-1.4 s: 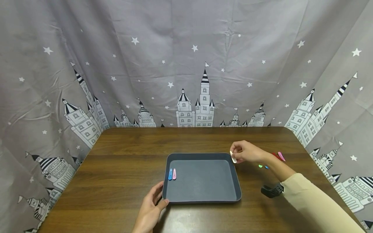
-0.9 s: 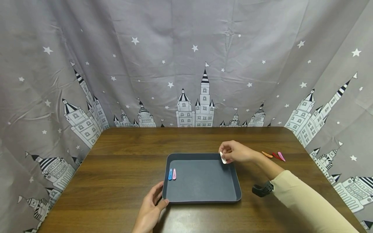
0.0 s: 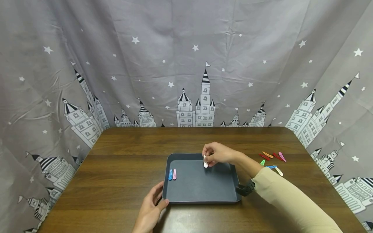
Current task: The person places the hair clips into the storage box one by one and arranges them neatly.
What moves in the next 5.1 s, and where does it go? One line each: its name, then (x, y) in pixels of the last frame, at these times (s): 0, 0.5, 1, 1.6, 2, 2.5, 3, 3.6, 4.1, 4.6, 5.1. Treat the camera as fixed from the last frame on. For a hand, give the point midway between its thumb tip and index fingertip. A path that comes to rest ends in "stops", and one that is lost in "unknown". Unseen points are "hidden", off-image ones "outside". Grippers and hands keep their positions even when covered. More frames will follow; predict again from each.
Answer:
white hair clip: (205, 162) (195, 164) (187, 171) (180, 174) stops
right hand: (197, 159) (188, 162) (179, 168) (173, 171) (173, 171) (172, 171) (172, 170) (184, 159) (200, 150) (219, 144) (236, 141)

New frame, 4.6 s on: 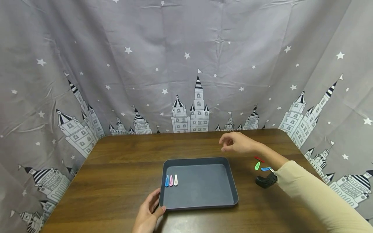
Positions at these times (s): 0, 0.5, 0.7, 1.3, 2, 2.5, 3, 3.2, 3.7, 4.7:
bright pink hair clip: (276, 158) (276, 158) (276, 158) (276, 158) (276, 158) (276, 158) (277, 158) (276, 157) (275, 155) (278, 151)
right hand: (214, 147) (230, 144) (234, 144) (247, 145) (257, 146) (265, 147) (268, 152) (268, 154) (267, 156) (271, 151)

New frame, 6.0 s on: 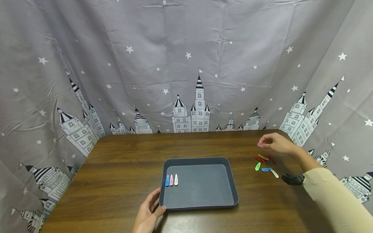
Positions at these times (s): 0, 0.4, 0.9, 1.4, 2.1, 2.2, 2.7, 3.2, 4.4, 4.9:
bright pink hair clip: (260, 145) (251, 145) (239, 146) (226, 147) (209, 155) (207, 156) (200, 160) (192, 166) (181, 180) (181, 179)
right hand: (253, 146) (244, 146) (232, 147) (219, 149) (202, 155) (201, 156) (193, 160) (185, 165) (174, 179) (174, 179)

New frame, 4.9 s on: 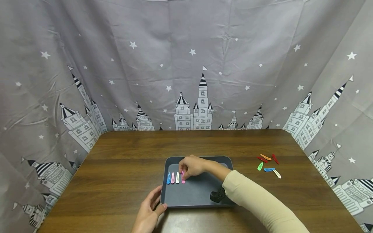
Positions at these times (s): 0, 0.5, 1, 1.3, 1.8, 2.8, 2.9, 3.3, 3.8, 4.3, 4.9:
right hand: (175, 177) (175, 176) (175, 175) (178, 172) (184, 169) (205, 162) (208, 160) (215, 159) (229, 157) (247, 155) (263, 165)

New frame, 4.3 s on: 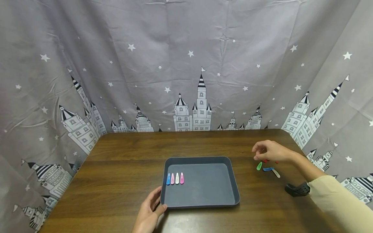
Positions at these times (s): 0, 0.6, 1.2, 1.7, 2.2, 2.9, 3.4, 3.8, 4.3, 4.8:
cream hair clip: (276, 173) (276, 173) (275, 170) (274, 167) (273, 165) (263, 157) (257, 158) (249, 158) (239, 157) (230, 159)
right hand: (246, 155) (262, 165) (267, 171) (268, 168) (265, 166) (257, 158) (249, 158) (239, 156) (230, 155) (222, 157)

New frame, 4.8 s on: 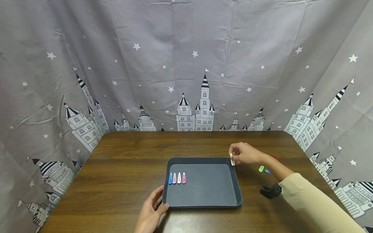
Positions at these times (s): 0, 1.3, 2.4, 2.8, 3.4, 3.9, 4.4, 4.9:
cream hair clip: (233, 160) (198, 170) (187, 178) stops
right hand: (224, 158) (191, 167) (181, 176) (181, 175) (180, 175) (185, 170) (197, 163) (207, 160)

